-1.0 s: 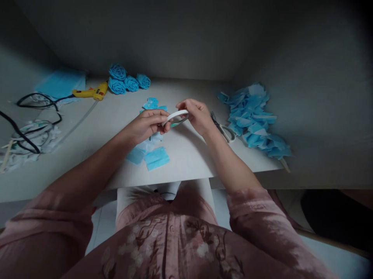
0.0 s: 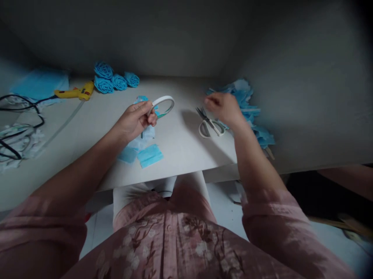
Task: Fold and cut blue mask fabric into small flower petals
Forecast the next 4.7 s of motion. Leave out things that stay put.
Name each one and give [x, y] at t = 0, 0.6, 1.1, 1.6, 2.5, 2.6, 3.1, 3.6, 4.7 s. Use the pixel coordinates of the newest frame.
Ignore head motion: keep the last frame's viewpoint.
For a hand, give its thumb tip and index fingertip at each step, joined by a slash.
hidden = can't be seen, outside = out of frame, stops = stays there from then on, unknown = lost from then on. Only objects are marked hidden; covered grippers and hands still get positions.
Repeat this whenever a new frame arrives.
white tape roll: [163, 106] [156, 104] [158, 105] [165, 110] [167, 109] [165, 107] [161, 111] [162, 112] [170, 116]
white-handled scissors: [209, 123] [197, 114] [174, 129] [171, 125] [168, 136] [170, 135] [181, 140] [178, 139] [182, 133]
left hand: [155, 96]/[149, 113] [143, 83]/[153, 109] [144, 86]/[156, 108] [159, 103]/[158, 117] [164, 111]/[165, 117] [163, 111]/[163, 116] [155, 95]/[150, 122] [152, 91]/[156, 118] [162, 118]/[162, 124]
right hand: [201, 100]/[203, 107] [190, 122]/[192, 113] [182, 121]/[164, 134] [174, 113]/[160, 126] [172, 135]/[161, 139] [176, 137]/[162, 140] [192, 138]/[173, 144] [188, 132]/[168, 143] [184, 124]/[167, 134]

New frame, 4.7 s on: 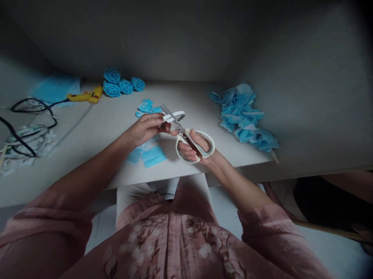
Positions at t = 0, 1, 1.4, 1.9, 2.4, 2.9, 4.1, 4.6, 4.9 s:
white tape roll: [174, 119] [165, 115] [172, 119] [172, 118] [175, 118] [173, 117] [164, 113] [169, 115] [173, 116]
white-handled scissors: [185, 135] [177, 141] [178, 140] [187, 137] [192, 137] [190, 137] [177, 148] [171, 152] [171, 150]
left hand: [166, 120]/[166, 126] [158, 97]/[162, 120] [166, 108]/[164, 125] [163, 113]/[163, 128] [169, 120]/[166, 129] [169, 121]/[164, 128] [155, 94]/[161, 119] [161, 99]/[166, 120] [165, 116]/[164, 130]
right hand: [187, 127]/[171, 136] [193, 137]/[174, 144] [191, 133]/[171, 144] [194, 128]/[178, 141] [195, 131]/[176, 144] [177, 146]/[172, 141] [201, 135]/[170, 149] [193, 137]/[165, 150] [190, 133]/[163, 148]

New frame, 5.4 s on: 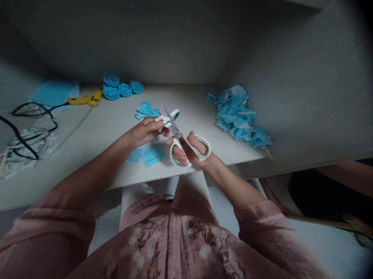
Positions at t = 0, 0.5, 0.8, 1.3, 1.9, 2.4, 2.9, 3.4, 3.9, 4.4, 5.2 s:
white tape roll: [173, 116] [173, 127] [169, 131] [183, 114] [180, 113] stops
white-handled scissors: [181, 138] [184, 150] [184, 158] [193, 164] [201, 143] [188, 131] [189, 127] stops
blue and white mask fabric piece: hidden hidden hidden [151, 133] [151, 133] [151, 133] [151, 133] [147, 133] [148, 121] [147, 117] [143, 117]
left hand: [164, 121]/[164, 130] [155, 103]/[172, 135] [172, 135]/[168, 142] [187, 112]/[187, 119] [166, 105]/[166, 99] [142, 107]/[144, 107] [141, 118]/[143, 122] [147, 121]/[149, 119] [148, 121]/[147, 124] [148, 118]/[147, 123] [147, 118]/[149, 121]
right hand: [189, 128]/[167, 146] [193, 146]/[176, 160] [185, 163]/[173, 164] [190, 182]/[179, 160] [205, 138]/[199, 146] [195, 126]/[195, 128] [181, 125]/[179, 126] [155, 130]/[154, 131] [152, 107]/[151, 111] [151, 116]/[158, 122] [152, 125]/[151, 120]

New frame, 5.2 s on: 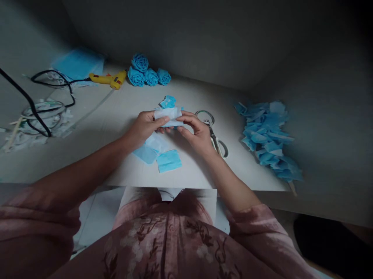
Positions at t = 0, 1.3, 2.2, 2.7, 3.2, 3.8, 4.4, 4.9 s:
blue and white mask fabric piece: [169, 117] [175, 120] [167, 112] [168, 115] [170, 118] [172, 120] [173, 119] [175, 123]
left hand: [172, 118]/[172, 121] [172, 126]/[174, 114] [170, 113]/[165, 117] [171, 118]/[164, 127] [171, 119]/[165, 129] [171, 122]/[166, 132] [170, 121]/[165, 131] [167, 121]/[176, 121]
right hand: [177, 128]/[175, 121] [173, 131]/[171, 114] [176, 128]/[173, 106] [171, 128]/[171, 129] [184, 116]/[176, 108] [177, 119]/[176, 109] [182, 116]/[179, 116] [184, 119]/[184, 121]

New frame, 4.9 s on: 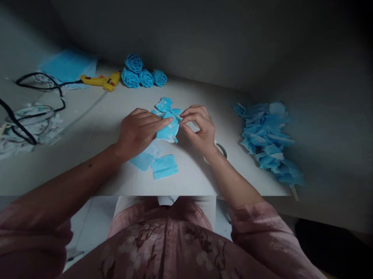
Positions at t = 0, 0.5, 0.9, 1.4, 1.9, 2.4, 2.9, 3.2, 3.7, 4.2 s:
blue and white mask fabric piece: [169, 128] [168, 128] [163, 118] [164, 121] [165, 122] [168, 127] [166, 122] [166, 123] [163, 118] [165, 120]
left hand: [161, 125]/[172, 125] [160, 126]/[168, 127] [168, 120]/[153, 136] [167, 124]/[155, 140] [164, 123]/[156, 138] [167, 129]/[159, 144] [166, 124]/[155, 140] [169, 124]/[155, 140] [166, 122]/[156, 138] [167, 126]/[157, 141]
right hand: [179, 123]/[179, 126] [178, 124]/[177, 125] [175, 132]/[170, 116] [168, 135]/[166, 135] [174, 126]/[169, 122] [169, 126]/[170, 109] [177, 127]/[172, 106] [170, 133]/[162, 129] [166, 130]/[168, 130] [168, 127]/[171, 117]

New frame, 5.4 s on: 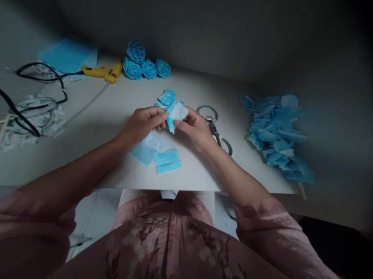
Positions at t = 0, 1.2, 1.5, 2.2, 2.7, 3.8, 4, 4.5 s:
blue and white mask fabric piece: [175, 115] [171, 125] [170, 124] [170, 120] [174, 122] [174, 121] [172, 115] [175, 122]
left hand: [169, 117]/[164, 125] [170, 121]/[164, 132] [168, 119]/[164, 129] [168, 115]/[164, 124] [169, 117]/[165, 129] [172, 123]/[167, 128] [170, 118]/[165, 125] [172, 124]/[167, 130]
right hand: [170, 121]/[172, 114] [178, 120]/[171, 119] [179, 121]/[168, 119] [180, 115]/[172, 107] [168, 125]/[172, 128] [173, 118]/[182, 124] [190, 100]/[185, 109] [175, 116]/[177, 116]

